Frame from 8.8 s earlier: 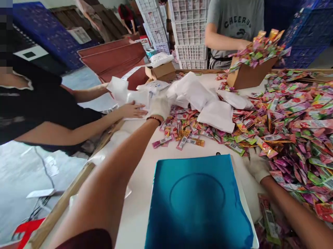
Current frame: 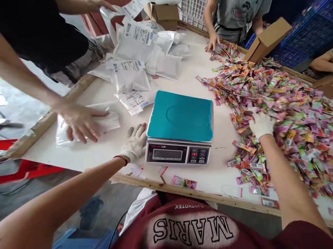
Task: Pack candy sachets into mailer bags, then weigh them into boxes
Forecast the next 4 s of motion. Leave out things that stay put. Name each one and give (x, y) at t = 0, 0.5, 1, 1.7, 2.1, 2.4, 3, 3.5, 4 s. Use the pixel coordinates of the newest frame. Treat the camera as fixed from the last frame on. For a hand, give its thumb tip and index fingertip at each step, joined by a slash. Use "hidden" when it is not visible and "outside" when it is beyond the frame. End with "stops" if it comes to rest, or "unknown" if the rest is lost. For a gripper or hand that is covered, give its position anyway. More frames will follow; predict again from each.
pink candy sachet: (184, 183) (184, 183) (184, 183) (166, 179) (185, 181) (239, 160) hidden hidden hidden
left hand: (147, 141)/(148, 130) (148, 140)/(148, 129) (148, 140)/(148, 129) (147, 140)/(149, 131) (145, 169)/(139, 161) (140, 168)/(143, 170) (97, 145)/(93, 136) (123, 121)/(113, 117) (120, 121)/(111, 117)
right hand: (246, 118)/(241, 116) (205, 155)/(191, 149) unknown

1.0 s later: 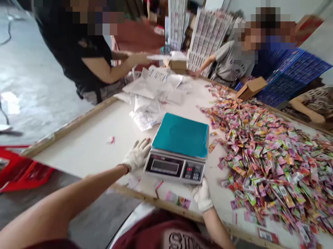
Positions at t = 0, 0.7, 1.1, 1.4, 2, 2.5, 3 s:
pink candy sachet: (178, 200) (163, 195) (181, 202) (235, 179) hidden hidden hidden
left hand: (151, 154)/(153, 145) (151, 154)/(154, 147) (144, 182)/(139, 174) (140, 181)/(142, 183) (109, 154)/(106, 147) (134, 136)/(126, 132) (132, 135)/(125, 132)

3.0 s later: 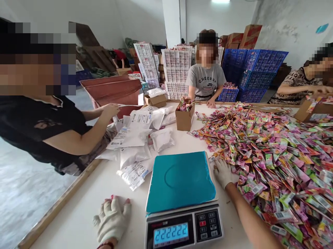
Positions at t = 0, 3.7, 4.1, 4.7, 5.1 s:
open cardboard box of candy sachets: (315, 109) hidden (245, 159) (180, 182) (181, 185)

